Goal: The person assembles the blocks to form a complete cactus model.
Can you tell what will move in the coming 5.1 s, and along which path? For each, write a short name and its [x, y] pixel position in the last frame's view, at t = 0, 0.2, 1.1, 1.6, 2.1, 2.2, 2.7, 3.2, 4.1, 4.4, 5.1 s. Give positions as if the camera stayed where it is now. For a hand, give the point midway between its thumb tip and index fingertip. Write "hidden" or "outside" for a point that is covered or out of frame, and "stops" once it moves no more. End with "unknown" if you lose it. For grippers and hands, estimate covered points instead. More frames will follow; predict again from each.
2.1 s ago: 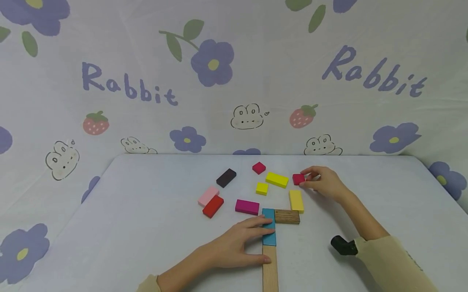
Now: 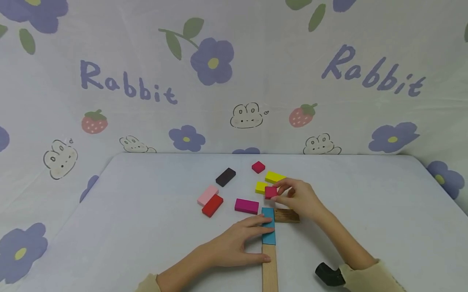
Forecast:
small crimson square block: [271, 192] [268, 195] [267, 200] stops
long bright yellow block: [275, 177] [275, 177] [275, 177] [275, 177] [275, 177] [275, 177] [275, 177] [275, 177] [276, 177] [278, 177] [286, 176]
right hand: [273, 189] [271, 192] [269, 193] [267, 195] [268, 196] [268, 196] [269, 195] [275, 183] [276, 174] [277, 171] [284, 170]

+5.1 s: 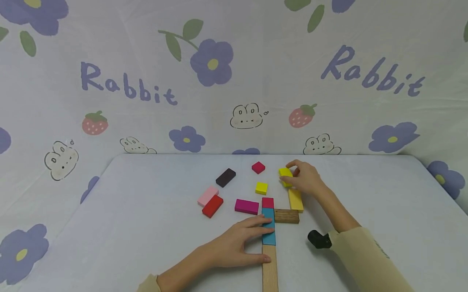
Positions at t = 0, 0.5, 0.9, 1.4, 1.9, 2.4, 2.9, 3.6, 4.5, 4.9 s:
small yellow square block: [262, 188] [262, 188] [262, 188] [262, 188] [262, 188] [262, 188] [262, 188] [262, 188] [251, 189] [250, 189]
right hand: [284, 170] [288, 171] [288, 172] [289, 174] [289, 175] [289, 175] [284, 170] [267, 175] [257, 182] [254, 191]

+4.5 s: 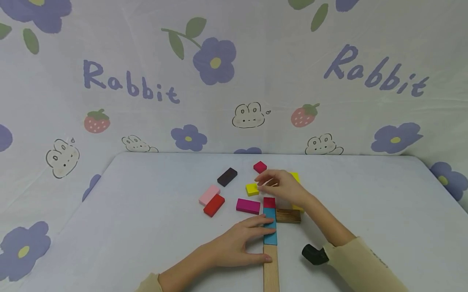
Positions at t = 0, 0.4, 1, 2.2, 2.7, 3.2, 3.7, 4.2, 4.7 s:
long magenta block: [248, 206] [248, 206] [248, 205] [252, 190] [257, 179] [261, 179] [263, 178] [267, 181] [268, 184]
right hand: [259, 181] [255, 191] [252, 199] [256, 187] [261, 176] [260, 172] [262, 173] [265, 176] [266, 175]

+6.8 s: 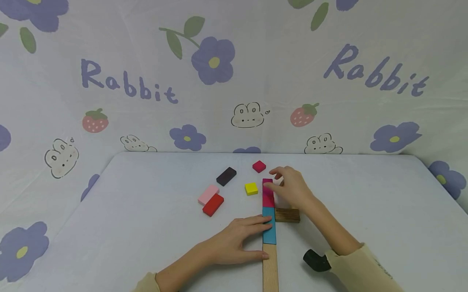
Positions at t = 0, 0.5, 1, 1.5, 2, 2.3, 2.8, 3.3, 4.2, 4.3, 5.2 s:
right hand: [269, 176] [277, 178] [287, 186] [287, 193] [287, 197] stops

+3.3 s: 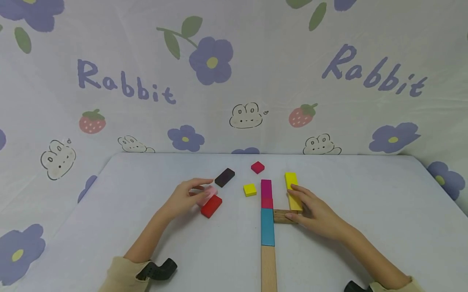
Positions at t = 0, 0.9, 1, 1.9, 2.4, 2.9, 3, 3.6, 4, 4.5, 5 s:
long light pink block: [208, 195] [203, 197] [201, 197] [199, 195] [198, 189] [210, 181] [214, 178] [238, 171] [255, 171] [267, 170] [271, 169]
left hand: [217, 184] [212, 192] [212, 192] [208, 191] [206, 184] [218, 176] [221, 174] [244, 168] [259, 168] [271, 167] [273, 165]

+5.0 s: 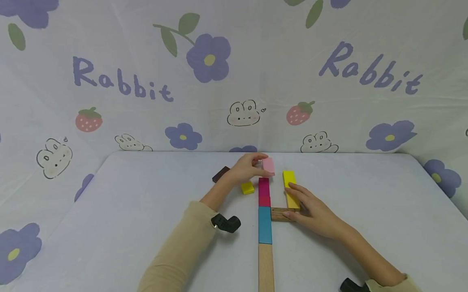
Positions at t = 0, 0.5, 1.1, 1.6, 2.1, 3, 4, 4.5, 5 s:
small crimson square block: [255, 163] [253, 161] [243, 154] stops
left hand: [271, 163] [266, 161] [265, 161] [265, 163] [266, 164] [264, 162] [254, 178] [254, 187] [253, 187]

